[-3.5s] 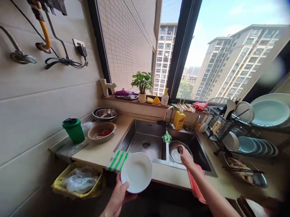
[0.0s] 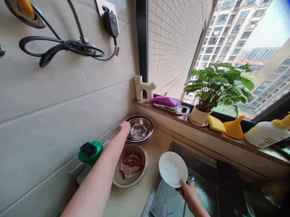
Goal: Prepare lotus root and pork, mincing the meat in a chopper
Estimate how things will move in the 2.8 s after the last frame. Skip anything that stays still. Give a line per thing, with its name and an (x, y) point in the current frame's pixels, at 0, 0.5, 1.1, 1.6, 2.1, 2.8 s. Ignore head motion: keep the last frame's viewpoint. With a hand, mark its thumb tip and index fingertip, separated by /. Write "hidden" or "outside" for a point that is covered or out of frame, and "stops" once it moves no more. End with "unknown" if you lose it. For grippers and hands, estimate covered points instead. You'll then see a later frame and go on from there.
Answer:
white ceramic bowl: (173, 169) (162, 157) (151, 149) stops
small stainless steel bowl: (138, 128) (139, 127) (182, 167) (230, 205) (223, 206) (230, 202)
long metal spoon: (188, 192) (170, 178) outside (284, 216) outside outside
left hand: (132, 125)/(129, 124) (128, 125)/(127, 125) (169, 160)/(165, 158) (213, 200)/(211, 199) outside outside
right hand: (181, 181)/(179, 189) (166, 163)/(166, 167) outside/(279, 209) outside/(275, 211) unknown

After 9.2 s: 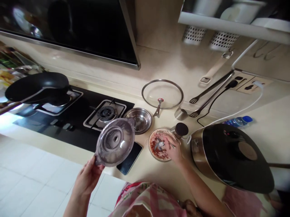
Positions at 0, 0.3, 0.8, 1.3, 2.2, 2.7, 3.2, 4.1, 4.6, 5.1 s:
long metal spoon: (168, 143) (174, 140) (168, 147) (165, 149) (177, 159) (181, 151) (181, 154) (172, 150) (183, 152) (177, 150)
translucent purple chopper lid: (116, 142) (124, 141) (126, 139) (128, 138) (135, 140) (133, 141) (136, 140) (134, 139) (134, 140) (127, 139)
left hand: (98, 155)/(98, 158) (105, 152)/(104, 155) (107, 151)/(108, 152) (109, 149)/(109, 151) (117, 151)/(117, 151) (116, 150)/(116, 152) (116, 149)/(117, 150) (116, 147)/(116, 149) (117, 149)/(117, 151) (110, 152)/(110, 152)
right hand: (166, 140)/(162, 138) (172, 139)/(169, 137) (165, 145)/(161, 141) (164, 147)/(158, 143) (178, 158)/(172, 158) (180, 152)/(175, 148) (179, 156)/(175, 153) (170, 152)/(166, 151) (183, 153)/(178, 153) (177, 151)/(172, 152)

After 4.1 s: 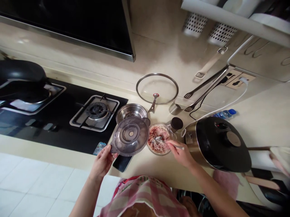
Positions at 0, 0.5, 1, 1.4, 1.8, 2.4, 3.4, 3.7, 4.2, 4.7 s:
long metal spoon: (169, 143) (180, 145) (175, 144) (167, 130) (173, 132) (173, 131) (174, 150) (168, 153) (178, 147) (175, 136)
translucent purple chopper lid: (131, 136) (130, 136) (123, 136) (123, 137) (128, 124) (132, 117) stops
left hand: (112, 145)/(112, 147) (113, 148)/(114, 149) (106, 151)/(106, 152) (105, 152)/(105, 153) (111, 136)/(112, 138) (119, 121)/(119, 124) (152, 143)/(156, 141) (150, 147)/(152, 139) (152, 151)/(153, 144) (152, 151)/(153, 144)
right hand: (169, 146)/(164, 145) (180, 145)/(175, 146) (175, 144)/(170, 145) (166, 130)/(162, 131) (171, 130)/(168, 129) (173, 132)/(169, 130) (173, 150)/(168, 147) (169, 153)/(164, 152) (177, 150)/(172, 151) (178, 137)/(175, 138)

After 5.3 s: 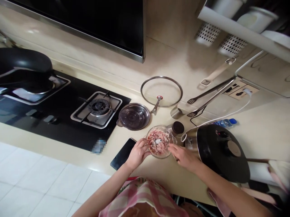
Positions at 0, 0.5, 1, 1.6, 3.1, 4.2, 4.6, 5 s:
long metal spoon: (171, 146) (172, 145) (169, 158) (172, 137) (164, 158) (182, 151) (182, 150) (177, 147)
left hand: (152, 153)/(153, 146) (152, 154)/(153, 147) (152, 153)/(153, 146) (148, 145)/(150, 138) (142, 140)/(148, 137) (155, 147)/(157, 147) (155, 150)/(156, 148) (158, 158)/(158, 150)
right hand: (176, 154)/(168, 153) (176, 152)/(168, 152) (174, 163)/(165, 162) (173, 140)/(169, 138) (164, 158)/(157, 157) (186, 154)/(182, 151) (182, 152)/(178, 147) (179, 149)/(173, 145)

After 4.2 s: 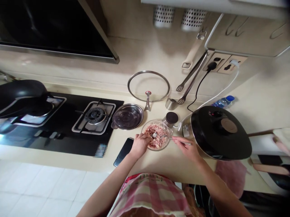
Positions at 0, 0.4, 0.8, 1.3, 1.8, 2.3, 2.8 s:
long metal spoon: (174, 139) (173, 138) (168, 136) (168, 142) (163, 143) (163, 144) (166, 145)
left hand: (150, 140)/(152, 140) (150, 144)/(152, 142) (153, 150)/(153, 143) (153, 150)/(152, 144) (153, 149)/(152, 144) (150, 148)/(152, 141) (141, 149)/(145, 146)
right hand: (177, 141)/(173, 139) (174, 139)/(168, 136) (170, 138)/(164, 135) (172, 144)/(165, 141) (167, 147)/(160, 143) (162, 147)/(156, 145) (167, 144)/(162, 144)

